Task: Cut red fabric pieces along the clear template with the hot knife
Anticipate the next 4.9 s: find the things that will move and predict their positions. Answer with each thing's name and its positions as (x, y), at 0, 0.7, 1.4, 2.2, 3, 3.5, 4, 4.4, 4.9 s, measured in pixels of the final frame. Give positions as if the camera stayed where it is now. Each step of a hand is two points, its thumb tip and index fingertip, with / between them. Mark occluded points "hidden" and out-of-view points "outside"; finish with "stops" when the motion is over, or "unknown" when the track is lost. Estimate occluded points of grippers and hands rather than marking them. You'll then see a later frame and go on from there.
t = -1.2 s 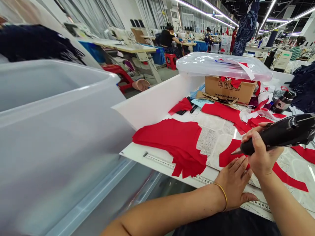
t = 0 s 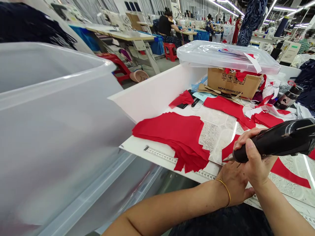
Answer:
black hot knife: (276, 140) (282, 114) (279, 115) (276, 123) (295, 116) (298, 117) (307, 120) outside outside
left hand: (259, 190)/(255, 166) (256, 177)/(250, 154) (256, 180)/(249, 155) (257, 180)/(250, 159) (255, 174)/(246, 149) (255, 174)/(247, 149) (254, 173)/(246, 149) (253, 170)/(247, 146) (236, 148)/(248, 138)
right hand: (243, 140)/(250, 137) (261, 111)/(268, 109) (257, 112)/(263, 111) (250, 122)/(257, 119) (273, 111)/(279, 111) (275, 113)/(281, 112) (286, 114)/(290, 115) (295, 114)/(300, 118) (299, 120)/(303, 120)

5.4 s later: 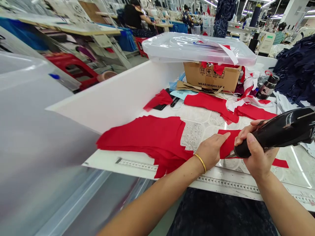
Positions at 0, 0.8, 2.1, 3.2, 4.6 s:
black hot knife: (278, 132) (287, 137) (313, 141) (314, 140) outside
left hand: (222, 146)/(231, 135) (221, 141)/(231, 135) (225, 147)/(240, 145) (233, 153)/(247, 151) (242, 151)/(256, 151)
right hand: (245, 133)/(251, 125) (263, 134)/(270, 129) (279, 137)/(287, 132) (291, 132)/(294, 129) (291, 136)/(296, 133)

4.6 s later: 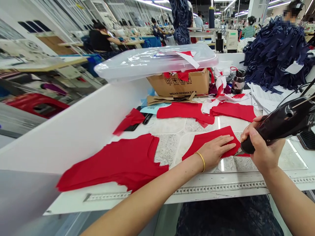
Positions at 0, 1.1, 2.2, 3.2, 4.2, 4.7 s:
black hot knife: (280, 125) (298, 128) (282, 133) (256, 105) stops
red fabric panel: (213, 140) (213, 140) (213, 140) (187, 147) (135, 161) (107, 160)
left hand: (223, 150)/(236, 147) (226, 156)/(243, 151) (185, 147)/(186, 146) (150, 126)/(150, 123) (86, 164)/(101, 158) (156, 143)/(160, 137)
right hand: (247, 128)/(252, 123) (270, 127)/(273, 122) (270, 125)/(276, 120) (217, 145)/(227, 145) unknown

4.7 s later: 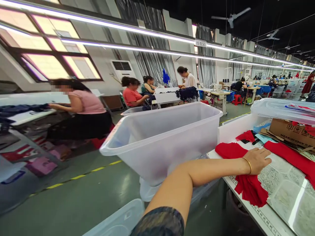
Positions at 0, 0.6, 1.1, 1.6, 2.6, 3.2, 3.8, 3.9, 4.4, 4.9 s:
left hand: (262, 163)/(267, 162) (314, 193)/outside outside outside outside outside outside/(314, 232) outside/(303, 219) (289, 187)/(288, 188) (295, 208)/(300, 202)

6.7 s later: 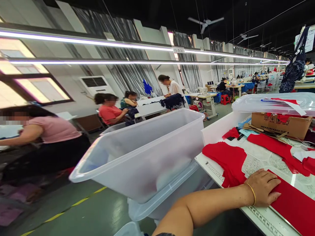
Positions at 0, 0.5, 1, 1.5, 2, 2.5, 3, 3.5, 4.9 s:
sheer red mesh panel: hidden hidden (271, 142) (271, 142) (271, 142) (271, 144) (281, 164) (299, 233) (306, 208)
left hand: (281, 196)/(280, 181) (281, 195)/(280, 181) (288, 186)/(292, 181) (299, 168)/(299, 171) (297, 168)/(297, 170) (287, 163)/(286, 155) (263, 155)/(266, 157) (284, 206)/(271, 203) (276, 175)/(271, 174)

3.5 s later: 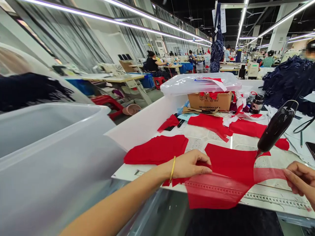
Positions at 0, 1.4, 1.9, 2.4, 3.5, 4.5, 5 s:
black hot knife: (277, 128) (277, 128) (277, 128) (286, 128) (298, 122) (296, 147) (293, 149)
sheer red mesh panel: (221, 188) (231, 160) (232, 158) (232, 151) stops
left hand: (213, 173)/(206, 176) (214, 147)/(210, 148) (215, 146)/(213, 146) (259, 167)/(260, 155) (270, 177)/(266, 158) (242, 190)/(247, 167) (241, 187)/(244, 165)

